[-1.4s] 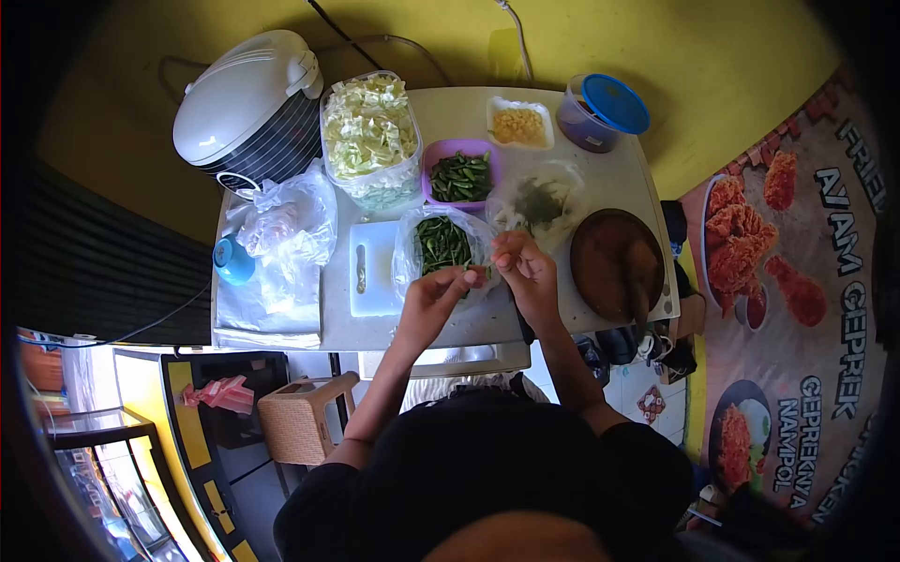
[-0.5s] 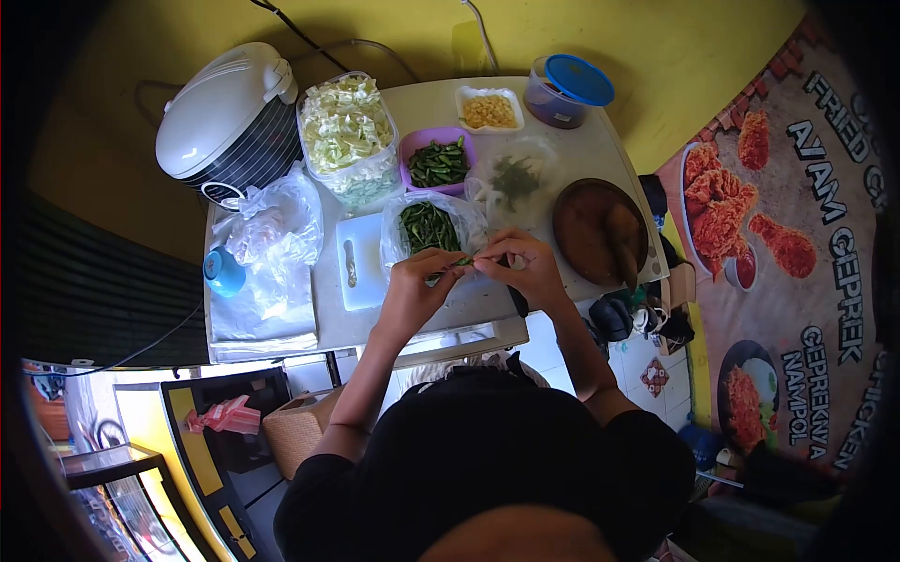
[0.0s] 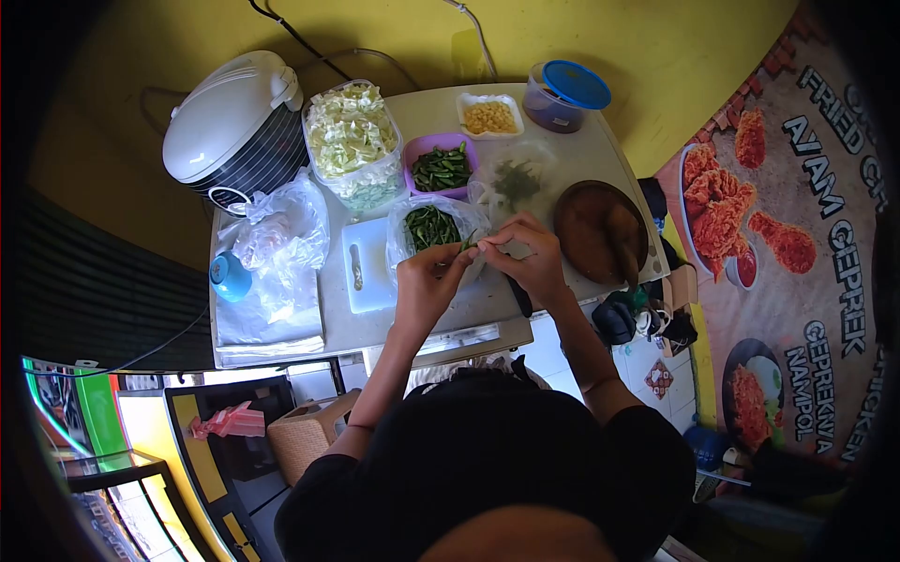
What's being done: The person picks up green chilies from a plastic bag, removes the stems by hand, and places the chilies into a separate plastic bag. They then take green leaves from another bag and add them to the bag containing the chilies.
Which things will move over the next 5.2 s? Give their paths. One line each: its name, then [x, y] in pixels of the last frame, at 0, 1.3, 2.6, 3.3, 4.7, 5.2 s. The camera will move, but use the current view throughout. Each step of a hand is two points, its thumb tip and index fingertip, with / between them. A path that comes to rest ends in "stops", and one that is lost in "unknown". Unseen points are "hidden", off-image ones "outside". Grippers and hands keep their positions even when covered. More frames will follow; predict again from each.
green chili: [468, 243] [477, 226] hidden hidden hidden hidden
left hand: [472, 254]/[464, 250] [477, 234]/[478, 220] [424, 248]/[425, 235] [436, 247]/[433, 234] [454, 263]/[462, 250] [457, 258]/[458, 247]
right hand: [483, 251]/[495, 246] [494, 227]/[490, 216] [453, 255]/[459, 243] [461, 236]/[469, 227] [471, 260]/[466, 247] [471, 257]/[470, 246]

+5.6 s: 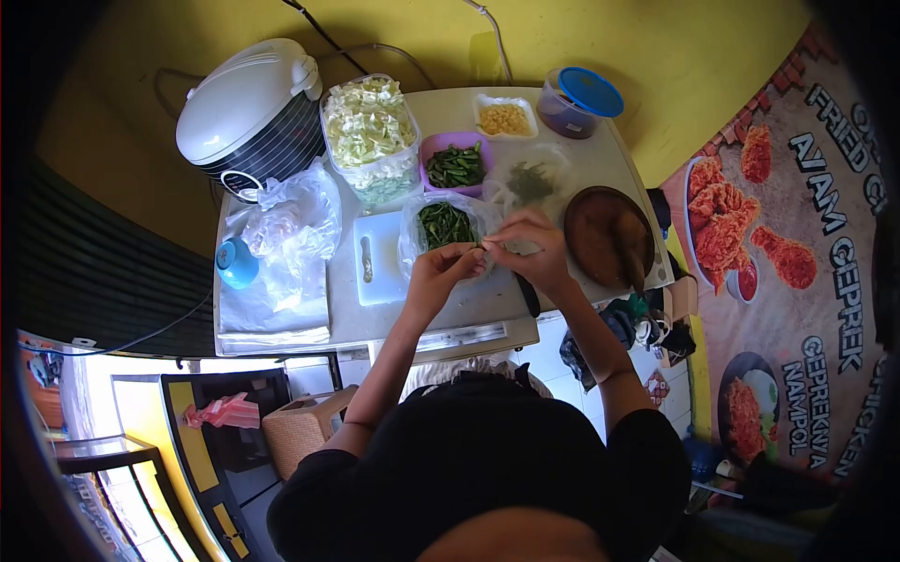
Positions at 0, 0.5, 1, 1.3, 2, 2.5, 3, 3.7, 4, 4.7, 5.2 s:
green chili: [477, 249] [472, 270] [483, 249] [460, 182] hidden hidden hidden hidden hidden hidden hidden
green chili: hidden hidden hidden hidden hidden hidden [444, 215] [473, 246] [477, 248] [474, 241] [475, 263]
left hand: [474, 251]/[482, 247] [477, 279]/[483, 275] [490, 262]/[497, 255] [465, 187]/[463, 172] [456, 237]/[451, 224] [461, 244]/[456, 232] [449, 223]/[448, 215] [473, 253]/[478, 251] [475, 261]/[479, 255] [472, 250]/[469, 244] [471, 273]/[478, 262]
right hand: [490, 249]/[495, 242] [490, 276]/[482, 266] [498, 257]/[504, 250] [535, 189]/[547, 186] [477, 241]/[478, 230] [475, 259]/[481, 242] [486, 240]/[487, 227] [489, 250]/[484, 238] [492, 252]/[486, 244] [488, 245]/[490, 235] [487, 267]/[483, 257]

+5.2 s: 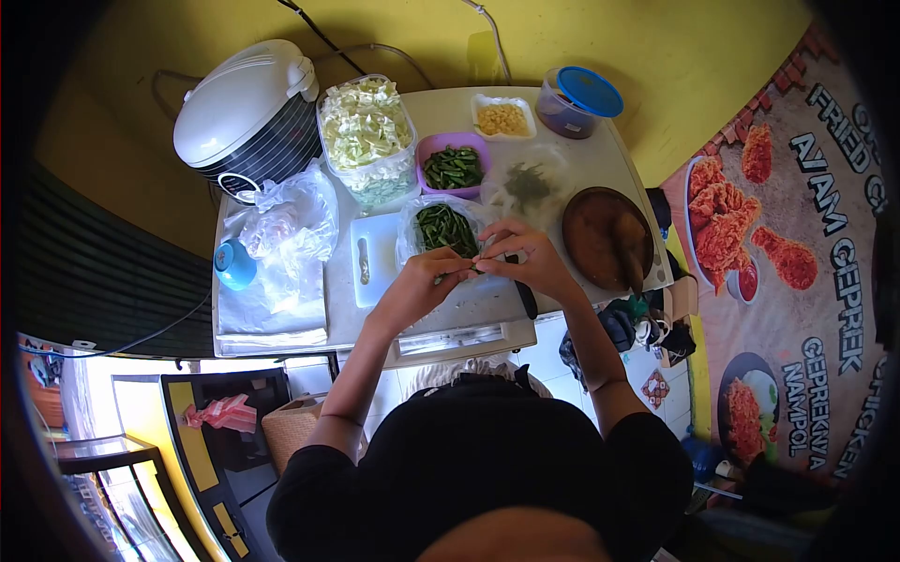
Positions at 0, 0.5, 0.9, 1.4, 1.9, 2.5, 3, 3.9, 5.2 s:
green chili: [471, 266] [467, 222] hidden hidden hidden hidden hidden hidden hidden
light green chili: hidden hidden hidden hidden [478, 270] [469, 216] [466, 205] [473, 243] [477, 196]
left hand: [468, 275]/[474, 265] [468, 232]/[465, 221] [458, 179]/[453, 150] [433, 260]/[429, 236] [455, 289]/[456, 273] [487, 296]/[488, 287] [470, 260]/[471, 251] [465, 253]/[468, 242] [481, 208]/[486, 192]
right hand: [484, 269]/[480, 259] [513, 225]/[526, 225] [526, 187]/[529, 176] [478, 272]/[482, 249] [492, 267]/[491, 254] [482, 228]/[483, 218] [486, 207]/[486, 198] [480, 254]/[479, 240] [496, 225]/[492, 211]

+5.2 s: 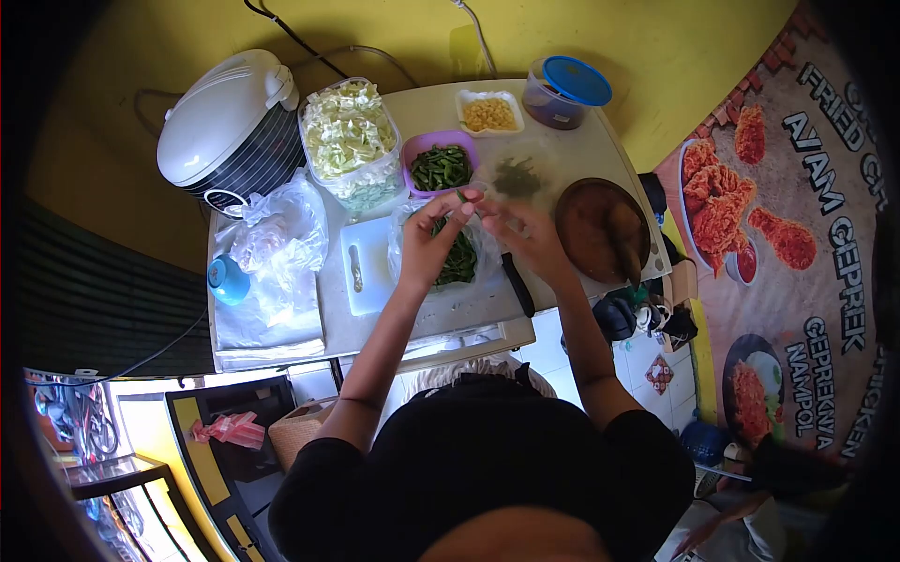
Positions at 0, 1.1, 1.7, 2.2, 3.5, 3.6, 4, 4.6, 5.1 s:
green chili: hidden [476, 267] [441, 157] hidden hidden hidden hidden hidden hidden
left hand: [470, 210]/[474, 193] [477, 275]/[474, 267] [439, 164]/[433, 154] [436, 261]/[436, 244] [440, 266]/[442, 252] [442, 267]/[443, 250] [451, 268]/[455, 253] [450, 169]/[440, 144] [491, 217]/[493, 195]
right hand: [486, 225]/[482, 211] [496, 270]/[496, 265] [533, 180]/[528, 165] [462, 259]/[456, 248] [461, 261]/[464, 254] [464, 264]/[469, 257] [474, 261]/[483, 255] [529, 177]/[530, 165] [507, 213]/[512, 159]

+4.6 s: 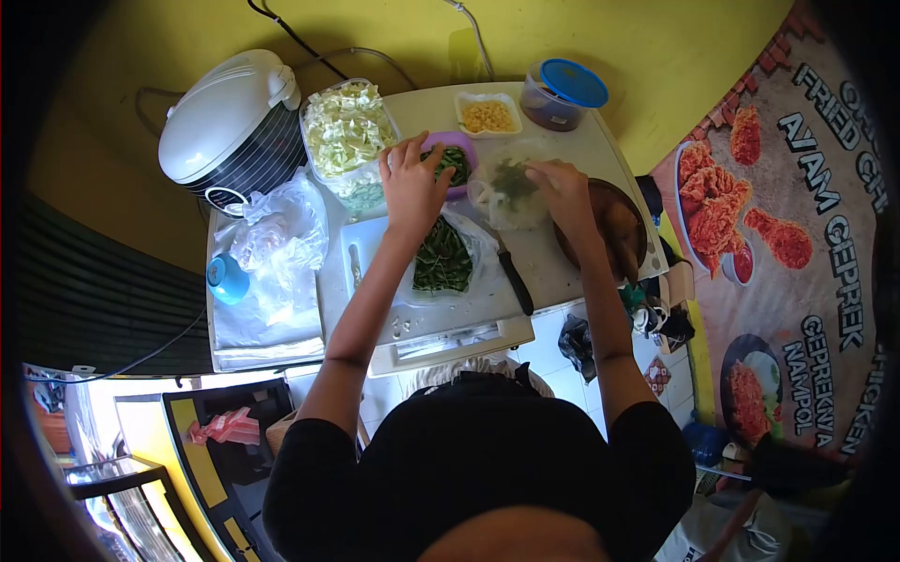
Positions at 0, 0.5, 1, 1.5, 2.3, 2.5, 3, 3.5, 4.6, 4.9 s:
green chili: hidden hidden hidden hidden hidden hidden hidden hidden [439, 248] [463, 251]
left hand: [449, 168]/[440, 144] [491, 215]/[492, 193] [475, 221]/[470, 211] [472, 224]/[468, 214] [445, 172]/[440, 164] [445, 184]/[444, 164] [426, 263]/[428, 246] [429, 278]/[434, 264] [440, 257]/[443, 247] [462, 259]/[463, 255]
right hand: [528, 176]/[529, 164] [507, 211]/[511, 157] [511, 193]/[511, 162] [491, 225]/[488, 211] [525, 175]/[526, 160] [508, 191]/[503, 175] [467, 260]/[471, 248] [462, 248]/[465, 239] [444, 249]/[439, 243] [477, 259]/[474, 247]

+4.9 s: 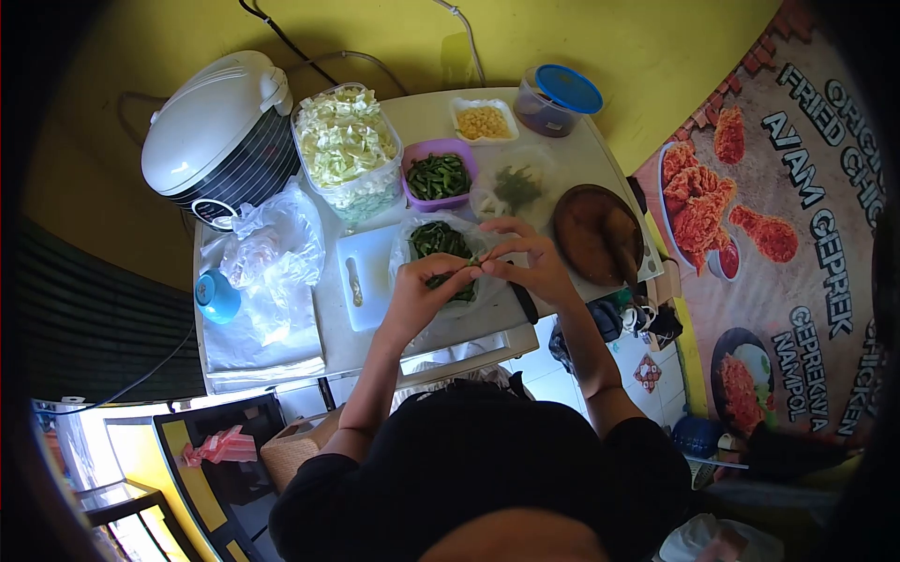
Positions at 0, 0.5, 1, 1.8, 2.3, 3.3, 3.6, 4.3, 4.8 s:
green chili: [472, 263] [507, 240] [485, 248] [494, 237] [490, 229] hidden hidden hidden hidden
green chili: hidden hidden hidden hidden hidden hidden [439, 264] [390, 238] [444, 251]
left hand: [472, 271]/[472, 267] [502, 240]/[507, 240] [490, 257]/[485, 251] [504, 245]/[496, 241] [492, 235]/[485, 234] [414, 288]/[411, 271] [431, 278]/[428, 266] [397, 248]/[394, 246] [437, 258]/[438, 242]
right hand: [487, 271]/[483, 258] [518, 241]/[519, 232] [501, 250]/[498, 238] [509, 236]/[508, 226] [507, 233]/[518, 230] [464, 264]/[461, 253] [454, 276]/[454, 262] [449, 256]/[448, 237] [469, 261]/[467, 254]

